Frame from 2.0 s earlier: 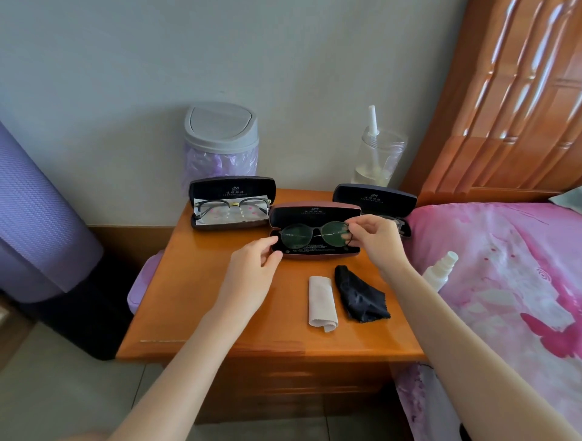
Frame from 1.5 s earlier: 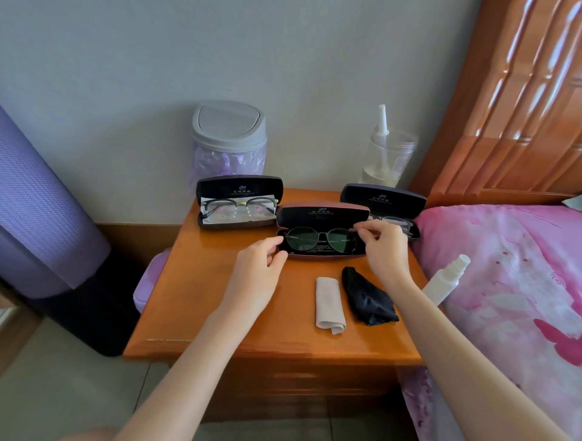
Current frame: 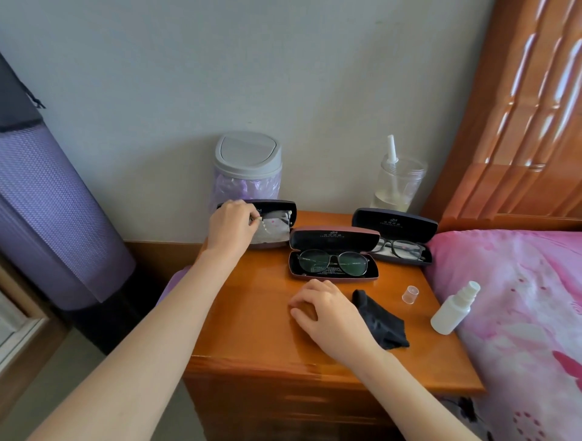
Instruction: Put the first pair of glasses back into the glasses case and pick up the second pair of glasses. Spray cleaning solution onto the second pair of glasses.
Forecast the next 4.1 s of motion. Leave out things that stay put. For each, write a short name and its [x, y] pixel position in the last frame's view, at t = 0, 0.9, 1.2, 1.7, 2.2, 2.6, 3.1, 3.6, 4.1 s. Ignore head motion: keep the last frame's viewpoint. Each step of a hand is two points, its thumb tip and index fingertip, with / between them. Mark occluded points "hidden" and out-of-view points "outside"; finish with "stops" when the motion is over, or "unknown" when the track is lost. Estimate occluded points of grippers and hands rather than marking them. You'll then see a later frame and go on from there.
black and gold browline glasses: [260, 222] [294, 279] [294, 277] [308, 261] [314, 253] [312, 252] [308, 254] [318, 269] [332, 274]
left hand: [256, 216]/[257, 214] [289, 272]/[295, 265] [290, 270]/[295, 257] [289, 287]/[280, 234] [290, 278]/[279, 225] [279, 273]/[276, 223] [281, 277]/[278, 224] [292, 295]/[289, 237] [311, 301]/[303, 243]
right hand: [291, 299]/[286, 293] [338, 276]/[323, 271] [339, 273]/[324, 275] [359, 258]/[336, 258] [365, 250]/[340, 255] [370, 246]/[344, 255] [374, 245]/[354, 251] [441, 262]/[458, 237] [448, 298]/[456, 299]

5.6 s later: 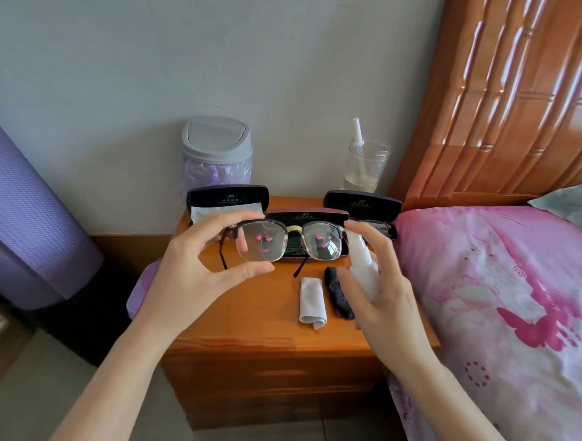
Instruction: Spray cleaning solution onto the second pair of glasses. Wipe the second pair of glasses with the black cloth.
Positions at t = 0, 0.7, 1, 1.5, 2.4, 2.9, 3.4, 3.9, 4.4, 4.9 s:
black and gold browline glasses: [292, 240] [295, 244] [293, 243] [301, 248] [299, 247] [298, 246] [283, 238] [280, 237] stops
small white spray bottle: [363, 265] [364, 265] [372, 264] [327, 279] [318, 282] [357, 260] [400, 275] [395, 280] stops
black cleaning cloth: [340, 296] [340, 296] [340, 296] [340, 296] [340, 296] [340, 296] [340, 296] [340, 296] [340, 296] [327, 290]
left hand: [272, 266]/[265, 213] [274, 272]/[269, 218] [272, 269]/[267, 217] [284, 278]/[277, 224] [285, 278]/[276, 223] [280, 274]/[273, 221] [263, 268]/[253, 213] [260, 265]/[252, 211] [258, 264]/[248, 209] [256, 266]/[247, 210]
right hand: [342, 269]/[343, 225] [349, 271]/[349, 229] [353, 265]/[357, 227] [310, 289]/[311, 229] [305, 296]/[296, 242] [345, 262]/[367, 204] [382, 268]/[406, 234] [387, 259]/[426, 218] [345, 278]/[343, 265] [333, 274]/[338, 275]

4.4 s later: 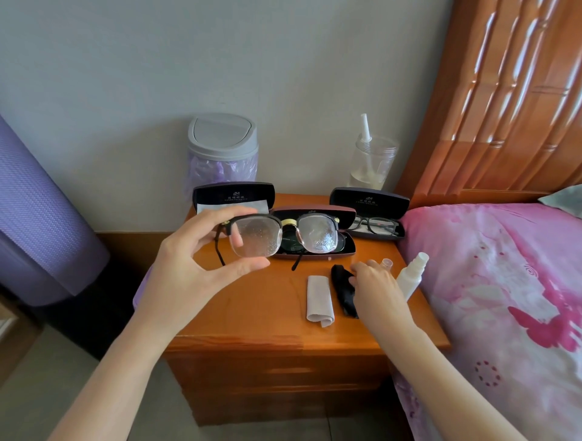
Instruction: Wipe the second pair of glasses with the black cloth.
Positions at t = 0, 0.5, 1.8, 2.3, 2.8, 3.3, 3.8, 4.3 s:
black and gold browline glasses: [287, 234] [287, 234] [288, 234] [287, 226] [283, 223] [275, 218] [281, 226] [283, 229]
black cleaning cloth: [345, 292] [338, 289] [329, 284] [339, 271] [300, 301] [291, 291] [272, 276] [273, 275]
left hand: [267, 262]/[257, 206] [266, 263]/[256, 207] [265, 262]/[256, 207] [273, 256]/[257, 204] [278, 251]/[252, 209] [270, 248]/[242, 205] [277, 259]/[248, 222] [288, 265]/[254, 234]
right hand: [352, 276]/[350, 263] [340, 272]/[345, 273] [330, 276]/[332, 277] [360, 254]/[346, 259] [290, 278]/[296, 284] [308, 273]/[302, 267] [302, 248]/[291, 242] [286, 254]/[264, 242]

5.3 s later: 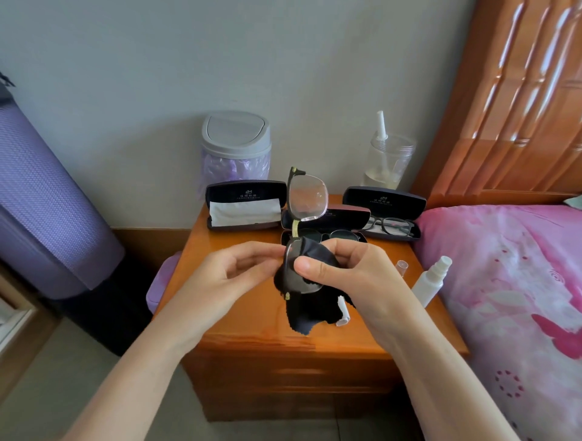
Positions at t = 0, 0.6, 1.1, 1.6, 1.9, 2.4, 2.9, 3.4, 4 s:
black and gold browline glasses: [301, 229] [290, 231] [287, 236] [276, 229] [278, 232] [303, 227] [293, 237] [294, 237] [305, 229]
black cleaning cloth: [313, 286] [290, 271] [303, 274] [298, 272] [294, 275] [300, 273] [289, 284] [296, 277] [307, 270]
left hand: [280, 261]/[297, 248] [273, 240]/[282, 234] [289, 259]/[304, 240] [277, 239]/[290, 232] [277, 240]/[297, 235] [292, 248]/[319, 243] [288, 243]/[313, 241] [295, 249]/[311, 241] [286, 241]/[308, 229]
right hand: [294, 263]/[297, 264] [289, 272]/[293, 258] [289, 275]/[293, 263] [315, 244]/[285, 263] [294, 275]/[284, 267] [305, 256]/[292, 252] [283, 280]/[285, 271] [308, 255]/[288, 252] [316, 251]/[298, 247]

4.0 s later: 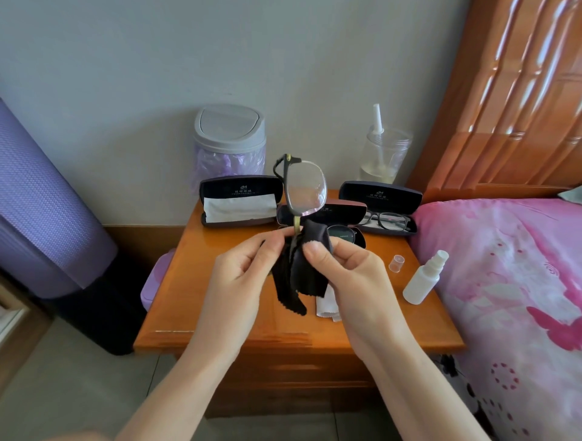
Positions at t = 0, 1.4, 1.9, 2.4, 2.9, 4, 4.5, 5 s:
black and gold browline glasses: [301, 224] [300, 235] [289, 233] [278, 229] [282, 232] [304, 261] [310, 264] [310, 267]
black cleaning cloth: [303, 266] [298, 277] [299, 274] [293, 283] [291, 280] [313, 236] [316, 234] [320, 246]
left hand: [282, 236]/[304, 223] [290, 245]/[312, 233] [285, 241]/[306, 232] [269, 234]/[292, 226] [273, 238]/[299, 236] [300, 255]/[322, 265] [311, 262]/[330, 273] [314, 267]/[329, 264]
right hand: [312, 247]/[293, 243] [300, 262]/[288, 255] [314, 249]/[285, 258] [290, 283]/[278, 268] [287, 274]/[281, 263] [311, 250]/[301, 238] [323, 223]/[310, 217] [312, 259]/[308, 237]

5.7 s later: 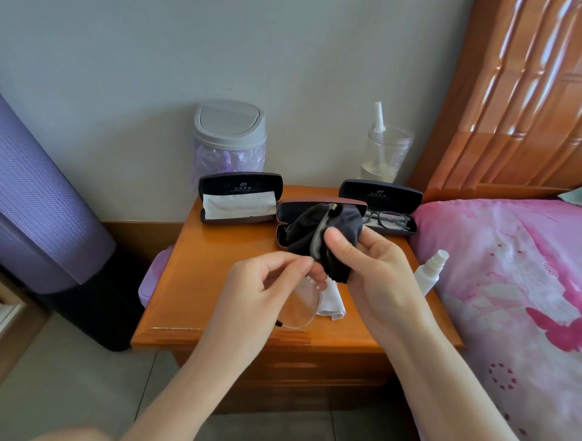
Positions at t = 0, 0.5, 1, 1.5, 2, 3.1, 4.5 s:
black and gold browline glasses: [313, 264] [317, 261] [311, 262] [313, 261] [304, 254] stops
black cleaning cloth: [327, 236] [333, 231] [332, 240] [330, 231] [334, 241] [340, 244] [334, 233]
left hand: [315, 262]/[331, 271] [319, 270]/[327, 259] [313, 269]/[319, 250] [313, 272]/[321, 259] [302, 255]/[309, 245] [297, 256]/[305, 246] [301, 260]/[308, 251]
right hand: [330, 237]/[318, 224] [335, 220]/[321, 217] [315, 252]/[311, 232] [336, 215]/[321, 215] [345, 236]/[320, 224] [350, 229]/[327, 231] [342, 222]/[322, 229]

